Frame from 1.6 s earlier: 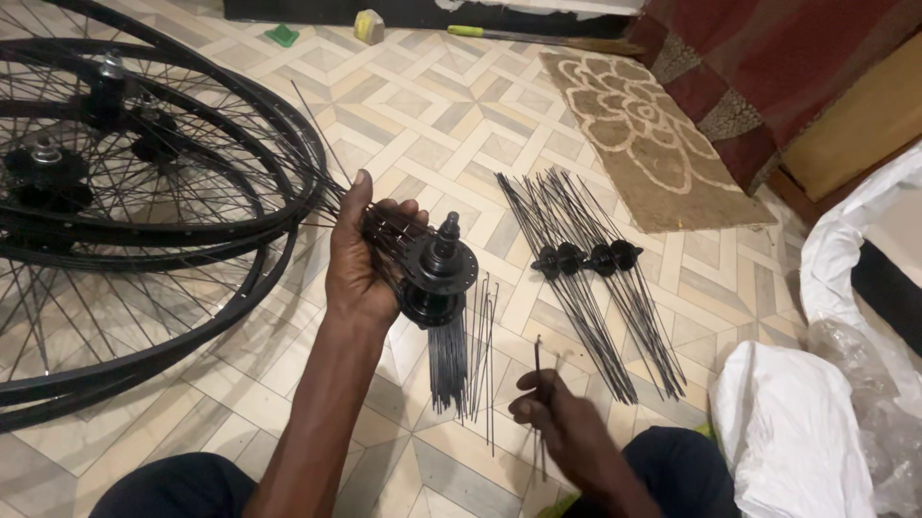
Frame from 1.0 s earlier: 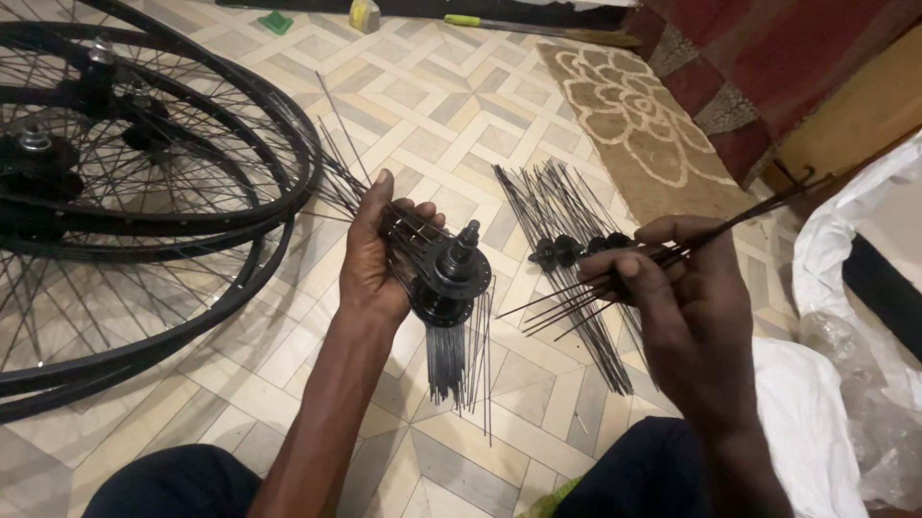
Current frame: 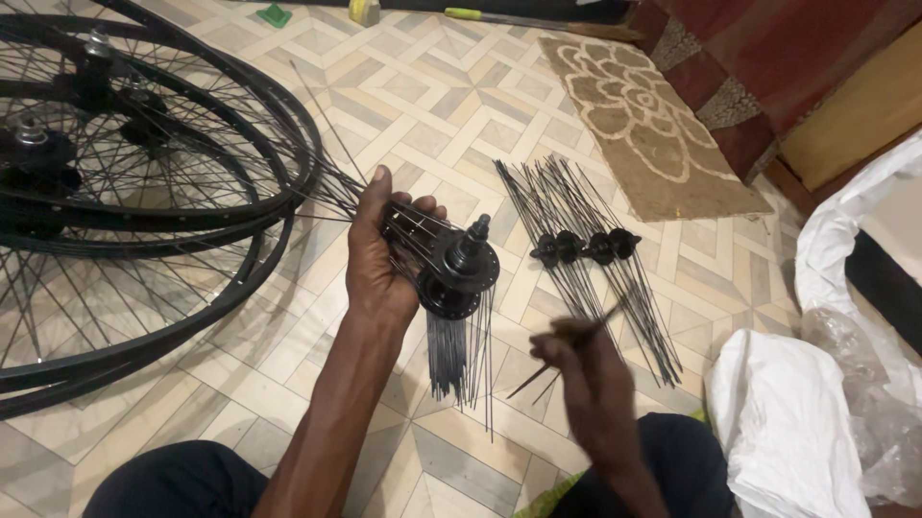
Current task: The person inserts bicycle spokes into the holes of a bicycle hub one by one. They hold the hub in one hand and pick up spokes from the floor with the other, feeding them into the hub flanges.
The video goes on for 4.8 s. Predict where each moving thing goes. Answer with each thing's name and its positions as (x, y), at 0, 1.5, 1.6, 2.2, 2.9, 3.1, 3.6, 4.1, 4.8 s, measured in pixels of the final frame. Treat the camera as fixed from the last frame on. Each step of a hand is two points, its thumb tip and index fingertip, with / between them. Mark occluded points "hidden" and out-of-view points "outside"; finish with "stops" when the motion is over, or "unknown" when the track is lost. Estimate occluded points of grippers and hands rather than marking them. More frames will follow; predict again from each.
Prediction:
black bicycle hub: (460, 273) (465, 273) (466, 275) (469, 273) (473, 275) (472, 275) (475, 281) (478, 285) (446, 280)
small bunch of black spokes: (573, 345) (654, 245) (610, 251) (644, 252) (631, 253) (554, 272) (710, 235) hidden hidden
left hand: (377, 174)/(396, 200) (378, 176)/(400, 196) (383, 178)/(402, 198) (387, 181)/(404, 199) (394, 184)/(413, 202) (393, 180)/(412, 199) (403, 185)/(418, 199) (410, 188)/(427, 202) (367, 180)/(387, 197)
right hand: (556, 343)/(553, 328) (606, 249)/(610, 234) (593, 268)/(597, 252) (601, 254)/(607, 237) (560, 277)/(563, 255) (556, 295)/(556, 285) (644, 217)/(662, 204) (534, 271)/(536, 238) (490, 344)/(493, 328)

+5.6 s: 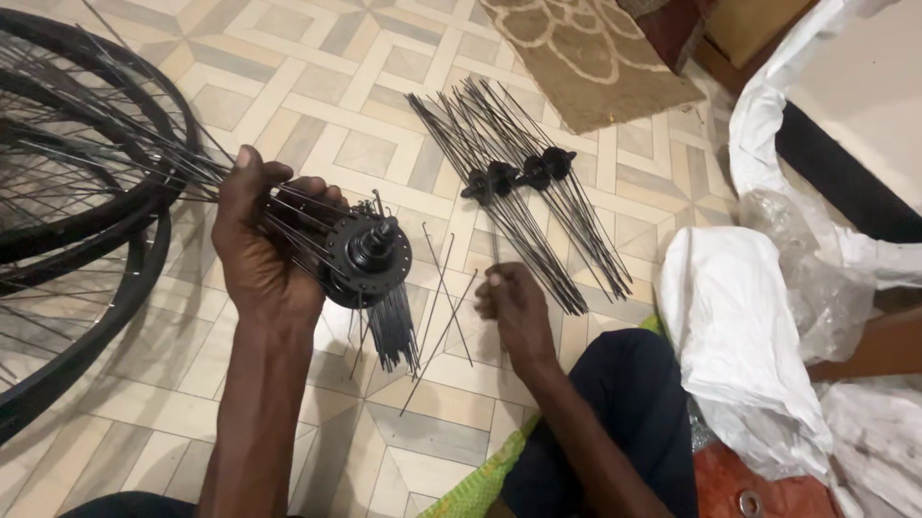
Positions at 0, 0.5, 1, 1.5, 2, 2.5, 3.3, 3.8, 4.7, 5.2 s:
black bicycle hub: (364, 258) (362, 256) (371, 269) (380, 273) (382, 271) (385, 272) (395, 277) (394, 275) (360, 258) (359, 263)
small bunch of black spokes: (498, 285) (493, 297) (527, 258) (605, 162) (598, 164) (590, 151) (474, 238) (598, 127) hidden hidden
left hand: (236, 155)/(275, 173) (234, 148)/(272, 170) (271, 152)/(296, 166) (292, 151)/(324, 178) (295, 152)/(320, 173) (302, 152)/(328, 172) (324, 158)/(348, 177) (316, 156)/(342, 175) (238, 134)/(263, 144) (163, 143)/(187, 148)
right hand: (494, 278)/(488, 280) (468, 309)/(470, 295) (513, 257)/(507, 239) (524, 213)/(530, 181) (515, 217)/(522, 190) (503, 221)/(500, 194) (483, 239)/(472, 229) (512, 176)/(514, 145) (396, 375)/(381, 359) (511, 331)/(506, 288)

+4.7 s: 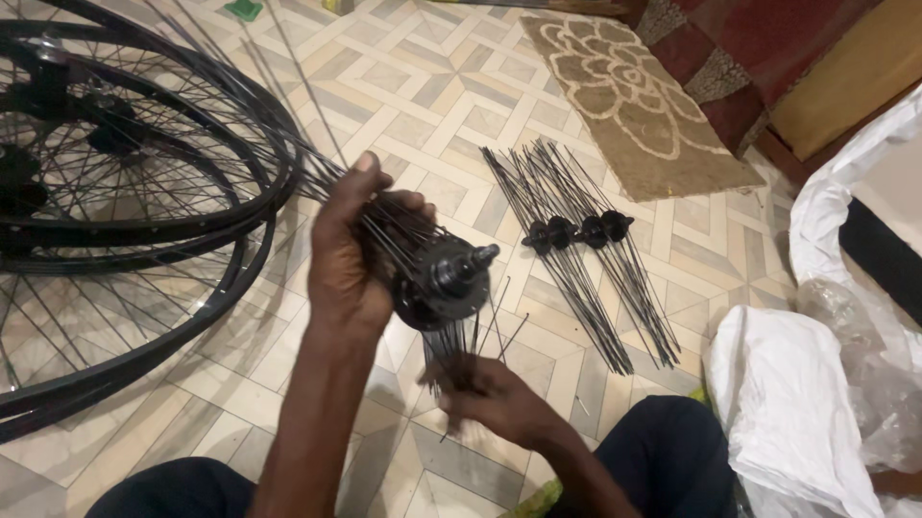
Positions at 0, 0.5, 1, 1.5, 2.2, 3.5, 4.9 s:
black bicycle hub: (441, 283) (433, 289) (407, 259) (337, 239) (372, 248) (438, 277) (442, 278)
small bunch of black spokes: hidden hidden hidden (464, 339) (528, 352) (647, 319) (593, 296)
left hand: (366, 167)/(380, 177) (297, 166)/(312, 172) (318, 175)/(329, 194) (210, 154)/(228, 166) (265, 168)/(278, 184) (337, 187)/(349, 215) (344, 187)/(358, 216)
right hand: (443, 401)/(430, 384) (562, 377)/(561, 335) (532, 320)/(550, 287) (436, 314)/(474, 309) (528, 316)/(525, 318) (600, 332)/(591, 296) (572, 282)/(567, 279)

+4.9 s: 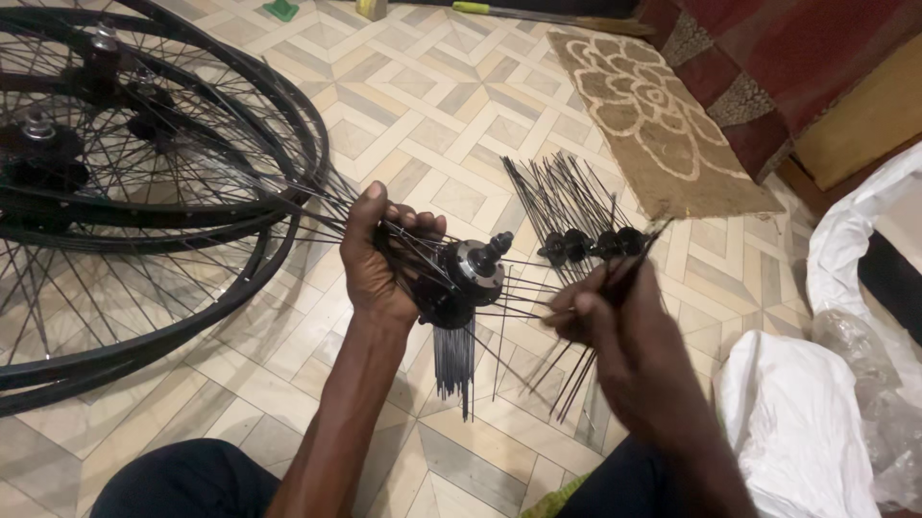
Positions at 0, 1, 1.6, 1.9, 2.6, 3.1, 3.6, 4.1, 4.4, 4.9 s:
black bicycle hub: (461, 282) (458, 280) (461, 280) (463, 281) (458, 294) (452, 300) (459, 305) (465, 307) (462, 301) (460, 299)
small bunch of black spokes: (611, 309) (659, 299) (682, 293) (651, 304) (746, 284) (752, 239) (746, 229) (653, 222) (610, 244) (662, 233)
left hand: (373, 186)/(383, 215) (370, 184)/(378, 211) (374, 185)/(382, 211) (377, 186)/(385, 213) (376, 186)/(400, 188) (385, 182)/(417, 194) (399, 185)/(422, 195) (416, 192)/(435, 199) (409, 187)/(430, 200) (401, 184)/(425, 201)
right hand: (590, 294)/(586, 290) (626, 287)/(643, 267) (651, 286)/(667, 254) (623, 290)/(637, 270) (738, 285)/(740, 254) (746, 227)/(767, 203) (726, 219)/(734, 202) (653, 210)/(642, 203) (621, 243)/(607, 234) (647, 222)/(643, 212)

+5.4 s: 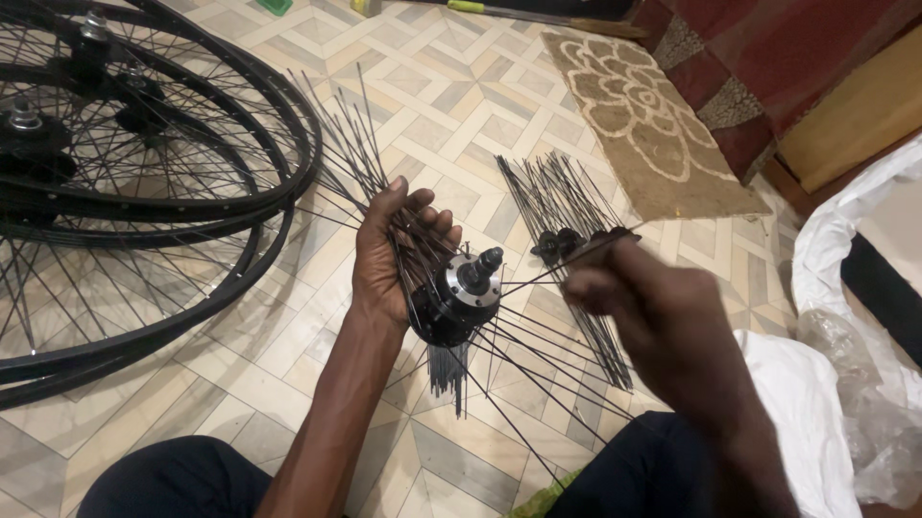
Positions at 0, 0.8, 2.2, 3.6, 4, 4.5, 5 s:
black bicycle hub: (455, 296) (459, 289) (438, 297) (454, 285) (450, 288) (437, 312) (435, 307)
small bunch of black spokes: (591, 259) (675, 293) hidden hidden hidden hidden hidden
left hand: (398, 181)/(423, 198) (388, 177)/(405, 192) (364, 185)/(377, 187) (381, 180)/(389, 188) (382, 178)/(389, 186) (386, 201)/(397, 196) (388, 194)/(396, 191)
right hand: (583, 271)/(582, 264) (645, 281)/(652, 275) (512, 340)/(518, 329) (518, 313)/(517, 292) (508, 352)/(514, 339) (484, 327)/(480, 315) (494, 336)/(493, 325)

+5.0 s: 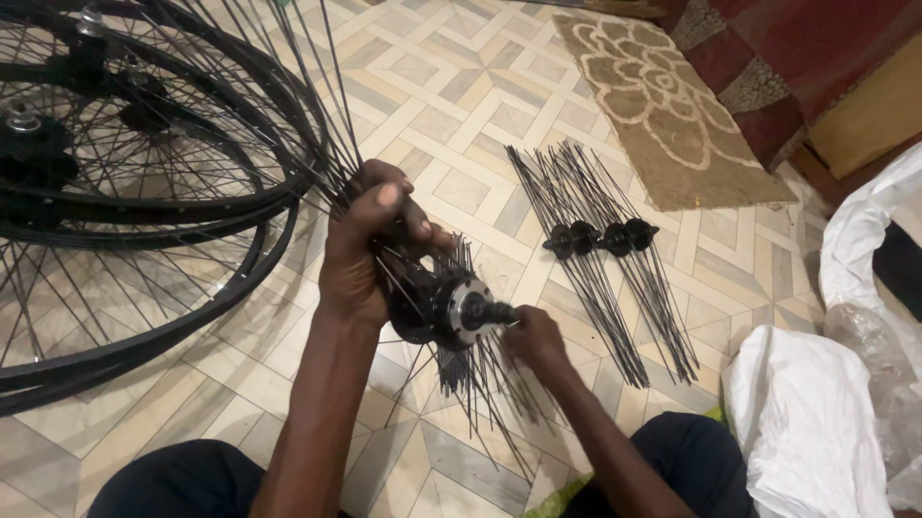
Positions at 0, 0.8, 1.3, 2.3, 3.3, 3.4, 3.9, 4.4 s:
black bicycle hub: (441, 308) (456, 289) (467, 292) (509, 260) (575, 278) (585, 277) (630, 238) (616, 231)
single black spoke: (514, 338) (686, 255) hidden hidden hidden hidden hidden hidden
left hand: (391, 191)/(399, 188) (386, 177)/(394, 182) (401, 180)/(407, 185) (542, 139)/(526, 143) (528, 169)/(525, 183) (526, 164)/(527, 188) (613, 164)/(614, 164) (615, 175)/(595, 179)
right hand: (505, 331)/(504, 320) (649, 262)/(683, 240) (555, 336)/(598, 254) (553, 392)/(471, 404) (640, 413)/(643, 379) (661, 404)/(676, 363) (685, 346)/(695, 326) (652, 320)/(663, 307)

